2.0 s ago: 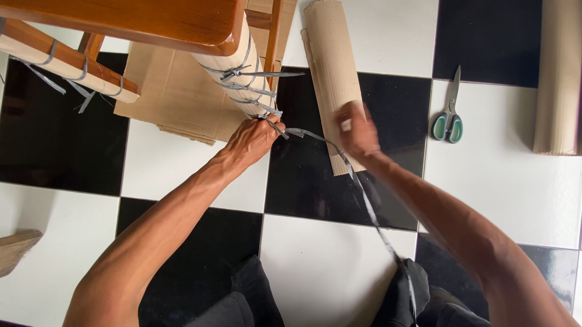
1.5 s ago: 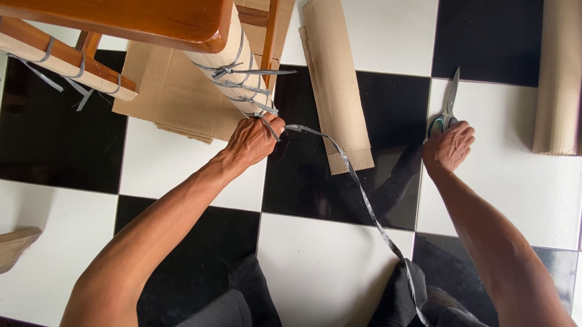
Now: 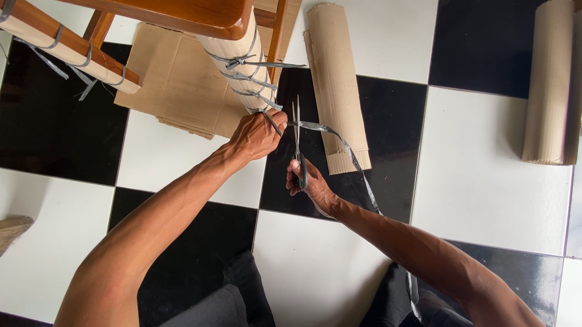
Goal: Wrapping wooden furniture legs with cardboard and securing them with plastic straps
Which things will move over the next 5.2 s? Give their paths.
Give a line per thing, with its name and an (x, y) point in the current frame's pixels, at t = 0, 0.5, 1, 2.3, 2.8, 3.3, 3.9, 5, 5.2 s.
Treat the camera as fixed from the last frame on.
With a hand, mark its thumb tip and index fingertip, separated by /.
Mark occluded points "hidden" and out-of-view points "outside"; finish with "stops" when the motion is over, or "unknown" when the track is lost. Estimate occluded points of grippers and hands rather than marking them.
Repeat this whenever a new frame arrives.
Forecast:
green-handled scissors: (298, 153) (300, 153) (302, 158) (414, 120) stops
long gray plastic strap: (370, 193) (368, 193) (361, 214) stops
short gray plastic strap: hidden hidden (290, 129) (305, 146) (294, 135) (296, 135) (305, 171) (307, 168) (309, 169)
left hand: (280, 122)/(279, 126) (280, 124)/(284, 126) (280, 125)/(283, 127) (305, 147)/(307, 135) (295, 138)/(297, 126) (291, 133)/(288, 129) (299, 132)/(294, 129) (305, 139)/(298, 130) (304, 138)/(296, 129)
right hand: (293, 159)/(289, 170) (300, 160)/(291, 172) (295, 164)/(299, 176) (341, 141)/(343, 117) (310, 146)/(307, 147) (300, 142)/(301, 140) (305, 134)/(300, 138) (307, 140)/(312, 134) (308, 140)/(313, 136)

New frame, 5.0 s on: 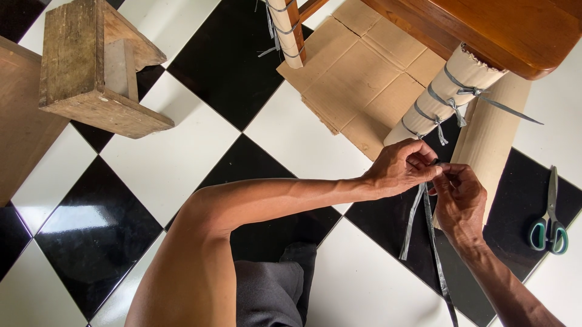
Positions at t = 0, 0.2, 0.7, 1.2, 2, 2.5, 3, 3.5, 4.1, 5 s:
short gray plastic strap: (418, 200) (420, 201) (423, 198) (422, 196) (445, 186) (452, 181) (466, 201) (483, 193) (478, 202) (449, 194)
left hand: (435, 173)/(432, 162) (433, 172)/(429, 161) (430, 163)/(427, 159) (427, 162)/(422, 158) (450, 165)/(444, 156) (467, 167)/(456, 158) (471, 156)/(464, 154) (473, 148)/(465, 136) (478, 141)/(471, 138) (468, 157)/(458, 148)
right hand: (431, 176)/(436, 172) (431, 176)/(437, 174) (438, 167)/(441, 168) (429, 167)/(433, 164) (469, 162)/(472, 151) (484, 164)/(485, 165) (484, 169)/(480, 168) (482, 156)/(475, 157) (493, 138)/(483, 141) (459, 166)/(460, 177)

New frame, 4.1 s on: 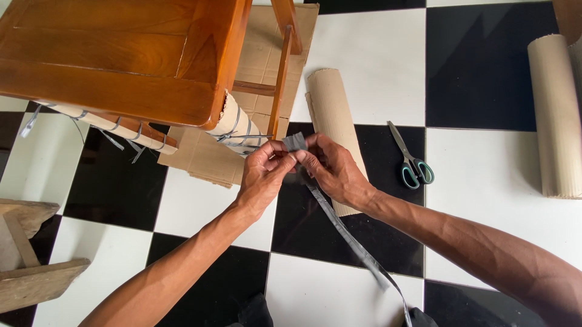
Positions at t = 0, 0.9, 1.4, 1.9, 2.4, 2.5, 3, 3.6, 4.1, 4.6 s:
short gray plastic strap: (324, 202) (309, 203) (297, 203) (306, 192) (306, 193) (308, 193) (309, 161) (319, 179) (328, 194) (322, 176)
left hand: (298, 155)/(296, 153) (304, 167)/(297, 163) (294, 155)/(292, 158) (303, 157)/(299, 155) (300, 159)/(299, 154) (300, 159)/(299, 155) (301, 152)/(296, 145) (303, 154)/(300, 149) (306, 156)/(304, 154) (300, 149)/(299, 145)
right hand: (298, 153)/(300, 154) (302, 178)/(313, 183) (304, 158)/(311, 153) (309, 156)/(311, 160) (307, 161)/(310, 164) (308, 161)/(310, 163) (319, 145)/(318, 146) (309, 152)/(314, 152) (311, 151)/(317, 153) (314, 144)/(316, 142)

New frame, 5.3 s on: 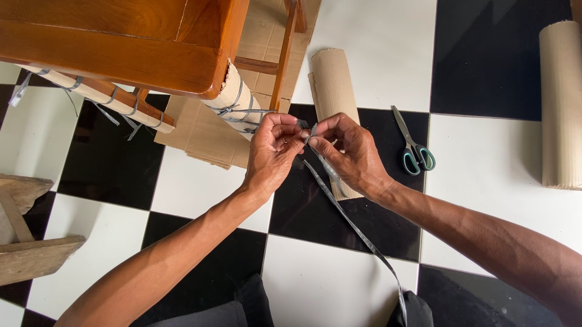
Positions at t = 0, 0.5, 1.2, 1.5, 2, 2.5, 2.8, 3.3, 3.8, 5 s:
short gray plastic strap: (326, 163) (321, 160) (254, 172) (198, 186) (283, 214) (316, 196) (304, 190) (296, 154) (266, 160) (281, 169)
thin gray plastic strip: hidden hidden (366, 144) (313, 194) (357, 244) stops
left hand: (306, 132)/(295, 122) (320, 142)/(315, 131) (205, 183)/(205, 184) (135, 186)/(130, 187) (266, 173)/(265, 175) (278, 162)/(258, 144) (279, 161)/(269, 149) (259, 152)/(258, 154) (260, 179)/(260, 180) (274, 169)/(279, 164)
right hand: (310, 141)/(315, 133) (317, 133)/(320, 134) (440, 96)/(441, 90) (367, 156)/(368, 155) (268, 203)/(271, 196) (311, 149)/(304, 146) (288, 151)/(282, 140) (296, 145)/(295, 139) (306, 164)/(292, 160) (281, 173)/(281, 172)

